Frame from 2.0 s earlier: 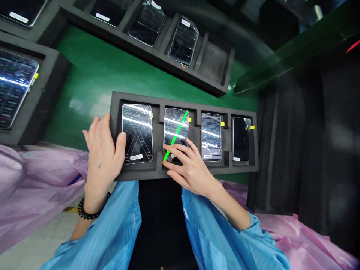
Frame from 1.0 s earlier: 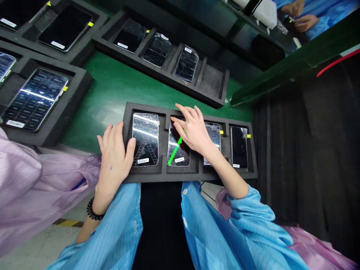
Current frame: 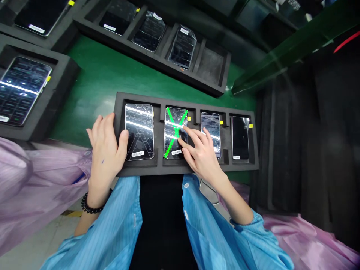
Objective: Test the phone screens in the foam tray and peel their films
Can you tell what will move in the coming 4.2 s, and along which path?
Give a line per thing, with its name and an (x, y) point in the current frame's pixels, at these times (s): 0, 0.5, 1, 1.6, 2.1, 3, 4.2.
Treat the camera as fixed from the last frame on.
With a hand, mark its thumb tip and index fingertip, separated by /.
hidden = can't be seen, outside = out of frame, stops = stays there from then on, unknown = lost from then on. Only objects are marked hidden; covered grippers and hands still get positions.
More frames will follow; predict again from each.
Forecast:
left hand: (125, 132)/(114, 114) (126, 131)/(114, 114) (134, 50)/(133, 44) (140, 54)/(143, 45) (138, 56)/(147, 45) (140, 58)/(148, 44) (136, 55)/(145, 44)
right hand: (184, 148)/(178, 141) (191, 164)/(184, 164) (161, 123)/(158, 117) (151, 120)/(150, 113) (139, 142)/(140, 135) (131, 115)/(130, 106) (151, 163)/(150, 154)

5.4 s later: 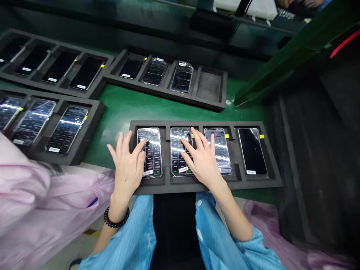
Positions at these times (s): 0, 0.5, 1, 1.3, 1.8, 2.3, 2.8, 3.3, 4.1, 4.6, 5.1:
left hand: (142, 153)/(147, 140) (146, 152)/(152, 140) (163, 150)/(165, 143) (162, 142)/(163, 134) (159, 141)/(160, 140) (159, 139)/(159, 141) (159, 143)/(158, 146) (161, 147)/(158, 151) (133, 161)/(142, 150) (137, 154)/(143, 141) (144, 147)/(151, 137)
right hand: (183, 152)/(181, 140) (199, 148)/(195, 147) (198, 140)/(191, 135) (199, 141)/(190, 136) (202, 142)/(189, 138) (201, 142)/(188, 141) (201, 144)/(188, 144) (202, 147)/(189, 147) (193, 153)/(185, 147) (191, 149)/(188, 134) (189, 142)/(186, 136)

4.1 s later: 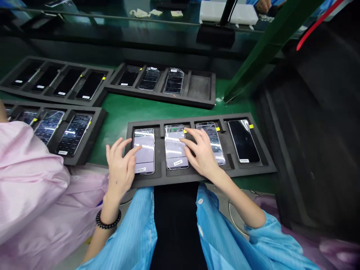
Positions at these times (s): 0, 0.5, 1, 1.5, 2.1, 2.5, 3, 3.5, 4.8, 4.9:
left hand: (132, 156)/(140, 147) (135, 149)/(141, 139) (141, 143)/(148, 136) (134, 145)/(138, 131) (140, 163)/(142, 148) (135, 169)/(145, 158) (132, 193)/(135, 171) unknown
right hand: (186, 145)/(179, 141) (183, 141)/(181, 129) (182, 136)/(180, 132) (189, 133)/(185, 126) (190, 145)/(187, 141) (182, 166)/(177, 161) (178, 172)/(174, 166) (177, 174)/(171, 162) (178, 174)/(171, 158) (178, 174)/(170, 161)

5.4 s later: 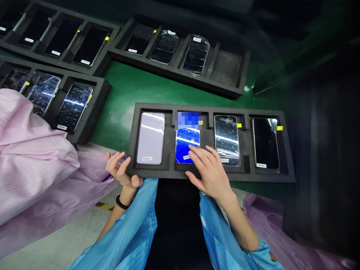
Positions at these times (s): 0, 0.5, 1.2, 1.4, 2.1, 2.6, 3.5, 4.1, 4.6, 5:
smartphone with lit test screen: (188, 138) (188, 138) (189, 138) (189, 138) (193, 157) (195, 200) (194, 209) (194, 208) (195, 206) (199, 206)
clear screen film with yellow tab: (188, 138) (188, 138) (189, 138) (189, 138) (193, 157) (195, 200) (197, 209) (198, 216) (198, 213) (204, 230)
left hand: (134, 180)/(128, 160) (131, 183)/(129, 156) (152, 157)/(156, 144) (153, 152)/(157, 137) (165, 146)/(192, 147) (182, 178)/(220, 192) (183, 195)/(208, 207) (183, 193)/(208, 204) (186, 188)/(210, 196) (194, 179)/(223, 212)
right hand: (187, 170)/(187, 151) (197, 167)/(201, 144) (203, 140)/(195, 144) (198, 137)/(196, 147) (212, 164)/(204, 171) (233, 191)/(233, 202) unknown

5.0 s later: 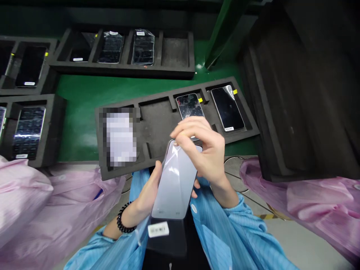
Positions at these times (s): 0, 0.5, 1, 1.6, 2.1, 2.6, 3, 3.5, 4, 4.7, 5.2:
smartphone with lit test screen: (176, 180) (172, 179) (171, 179) (169, 171) (161, 124) stops
smartphone with lit test screen: (120, 138) (120, 138) (120, 138) (120, 138) (120, 138) (120, 138) (103, 142) (92, 146) (163, 165) (171, 178) (171, 180)
clear screen film with yellow tab: (166, 191) (138, 151) (136, 150) (168, 159) (161, 124) stops
clear screen film with yellow tab: (120, 138) (120, 138) (120, 138) (120, 138) (120, 138) (120, 138) (110, 141) (94, 145) (163, 165) (171, 176) (171, 178)
left hand: (164, 157)/(196, 177) (158, 152)/(195, 167) (158, 151)/(195, 164) (155, 148)/(185, 148) (145, 115)/(162, 109) (138, 136)/(127, 119) (92, 140)/(90, 129) (98, 134)/(97, 123) (144, 139)/(175, 139) (150, 157)/(179, 164) (150, 156)/(177, 156)
right hand: (177, 136)/(177, 149) (181, 128)/(170, 140) (181, 128)/(169, 138) (205, 114)/(193, 133) (224, 130)/(212, 134) (192, 124)/(184, 127) (191, 125)/(183, 128) (185, 127)/(179, 131) (183, 138)/(187, 145) (191, 197)/(190, 198) (190, 200)/(189, 197)

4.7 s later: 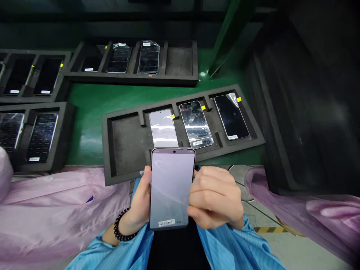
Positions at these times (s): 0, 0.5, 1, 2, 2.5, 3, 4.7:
smartphone with lit test screen: (171, 188) (171, 191) (178, 188) (177, 186) (155, 168) (122, 137) hidden
clear screen film with yellow tab: (171, 188) (171, 191) (163, 189) (134, 164) (155, 168) (122, 137) hidden
left hand: (151, 167)/(180, 174) (151, 166)/(178, 166) (169, 158)/(197, 176) (165, 155)/(199, 167) (138, 146)/(162, 144) (97, 134)/(94, 117) unknown
right hand: (189, 213)/(190, 212) (189, 217)/(189, 211) (177, 146)/(180, 156) (190, 135)/(177, 149) (240, 139)/(232, 160) (186, 150)/(178, 158) unknown

